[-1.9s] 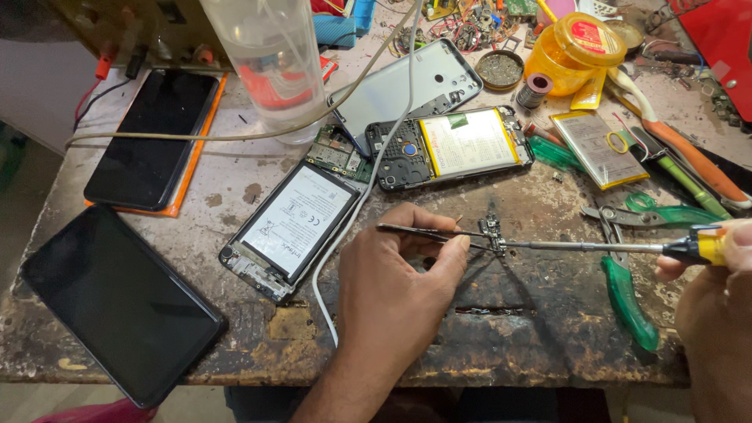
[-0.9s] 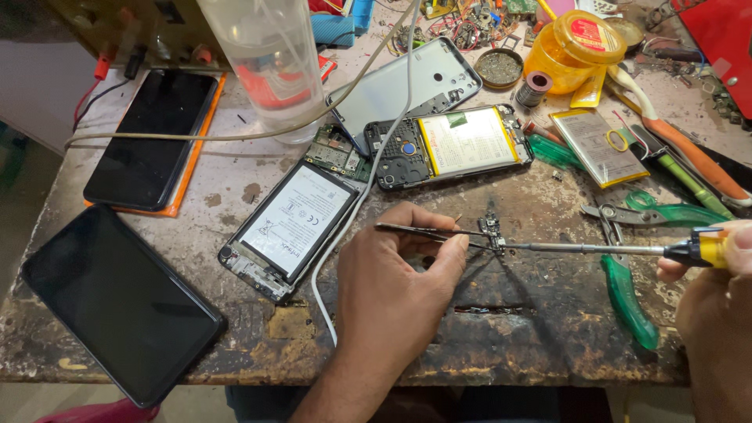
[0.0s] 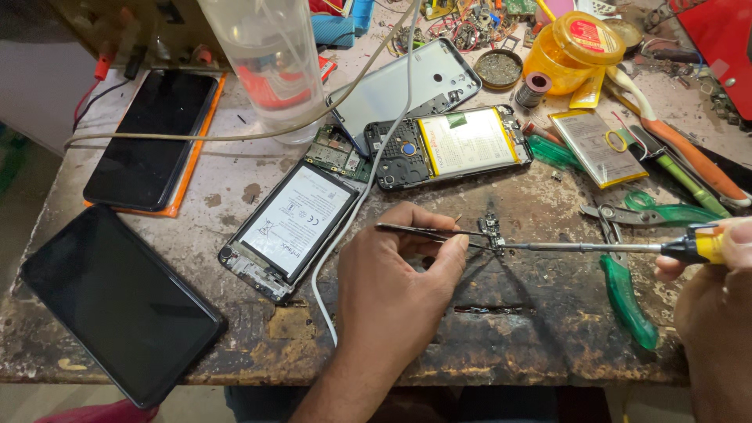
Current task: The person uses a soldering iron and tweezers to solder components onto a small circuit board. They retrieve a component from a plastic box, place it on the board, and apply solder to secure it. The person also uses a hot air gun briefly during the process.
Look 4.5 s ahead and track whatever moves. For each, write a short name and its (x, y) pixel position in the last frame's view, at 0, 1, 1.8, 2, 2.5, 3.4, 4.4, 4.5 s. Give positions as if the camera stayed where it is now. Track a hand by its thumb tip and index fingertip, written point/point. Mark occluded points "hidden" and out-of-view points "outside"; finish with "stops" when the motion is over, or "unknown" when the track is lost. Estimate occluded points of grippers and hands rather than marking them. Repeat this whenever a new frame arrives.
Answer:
yellow-handled soldering iron: (683, 248) (673, 278) (677, 263) (676, 266) (676, 261) (675, 263) (709, 245) (733, 233)
metal tweezers: (432, 233) (433, 230) (433, 231) (433, 231) (431, 229) (432, 229) (420, 218) (483, 214)
left hand: (460, 240)/(449, 237) (459, 238)/(446, 233) (460, 238)/(448, 236) (458, 238)/(447, 236) (459, 239)/(448, 234) (459, 239)/(447, 235) (457, 225)/(445, 204) (502, 224)/(502, 199)
right hand: (740, 237)/(704, 254) (746, 262)/(693, 272) (741, 267)/(698, 276) (729, 263)/(692, 276) (736, 256)/(694, 271) (737, 261)/(697, 276) outside/(718, 265) outside/(718, 262)

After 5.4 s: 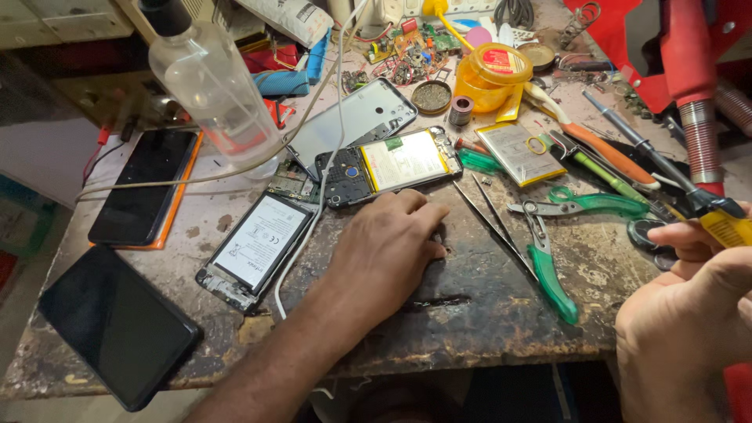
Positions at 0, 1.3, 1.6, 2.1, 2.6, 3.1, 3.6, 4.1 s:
yellow-handled soldering iron: (705, 203) (684, 217) (651, 227) (660, 224) (663, 227) (660, 233) (661, 234) (653, 226)
small black circuit board: hidden (447, 241) (460, 244) (440, 254) (443, 257) (447, 266) (447, 264) (446, 255)
left hand: (445, 249)/(444, 207) (447, 248)/(442, 234) (446, 251)/(454, 236) (445, 238)/(419, 230) (451, 297)/(440, 229) (460, 318)/(444, 238) (444, 291)/(448, 243) (439, 293)/(439, 229)
right hand: (731, 275)/(695, 254) (693, 272)/(698, 248) (666, 283)/(675, 258) (670, 285)/(663, 263) (667, 292)/(651, 276) (663, 297)/(644, 285) (661, 296)/(640, 290) (655, 289)/(632, 293)

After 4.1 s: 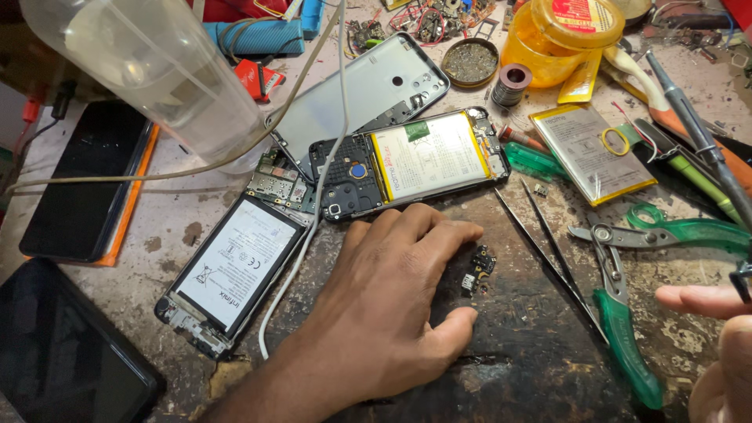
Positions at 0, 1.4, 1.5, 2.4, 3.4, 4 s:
yellow-handled soldering iron: (744, 235) (744, 240) (746, 240) outside outside (699, 224)
small solder wire spool: (510, 87) (510, 87) (510, 87) (510, 87) (533, 105) (541, 267)
left hand: (465, 315)/(470, 232) (455, 262)/(456, 258) (455, 261)/(455, 256) (492, 90)/(494, 58) (560, 119)/(564, 78) (564, 305)/(572, 262)
right hand: (736, 317)/(697, 311) (731, 330)/(713, 305) (732, 335)/(717, 304) outside (669, 237)/(722, 228) (594, 270)/(651, 274)

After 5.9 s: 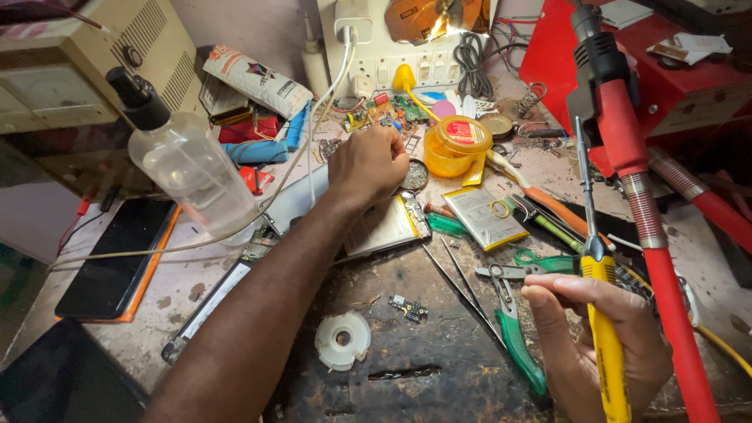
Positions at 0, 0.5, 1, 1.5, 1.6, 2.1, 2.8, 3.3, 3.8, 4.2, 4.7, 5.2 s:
yellow-handled soldering iron: (596, 255) (598, 253) (599, 254) (597, 253) (598, 252) (597, 248) (493, 264) (544, 283) (591, 339) (591, 357) (610, 334) (590, 344)
left hand: (406, 156)/(406, 157) (424, 177)/(421, 175) (423, 175)/(424, 175) (423, 183)/(425, 181) (422, 182)/(424, 180) (418, 176)/(416, 173) (390, 353)/(379, 348) (410, 317)/(397, 319) (410, 315)/(395, 322) (413, 319)/(399, 324) stops
right hand: (534, 292)/(561, 290) (536, 290)/(557, 289) (536, 289)/(555, 291) (538, 287)/(557, 288) (538, 288)/(557, 289) (558, 285)/(582, 272) (453, 335)/(469, 283) (530, 328)/(546, 281) (620, 354)/(620, 346) (608, 350)/(596, 360) (617, 366)/(628, 351) (618, 345)/(629, 346)

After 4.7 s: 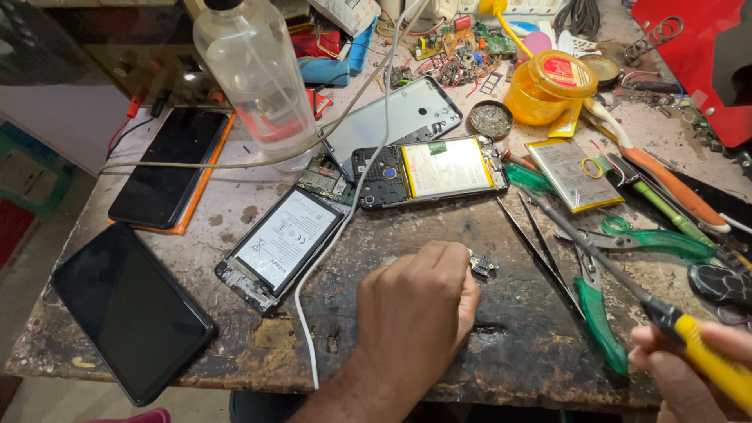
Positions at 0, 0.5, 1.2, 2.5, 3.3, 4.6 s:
yellow-handled soldering iron: (670, 318) (646, 326) (632, 317) (638, 315) (639, 315) (734, 307)
metal tweezers: (539, 249) (539, 249) (539, 249) (539, 249) (539, 249) (552, 271)
left hand: (466, 274)/(454, 273) (469, 277)/(457, 273) (470, 279)/(459, 274) (474, 277)/(460, 271) (472, 273)/(461, 267) (512, 235)/(527, 227)
right hand: (672, 351)/(686, 339) (683, 331)/(690, 334) (664, 317)/(670, 326) (678, 318)/(681, 324) (672, 317)/(678, 324) outside/(749, 335)

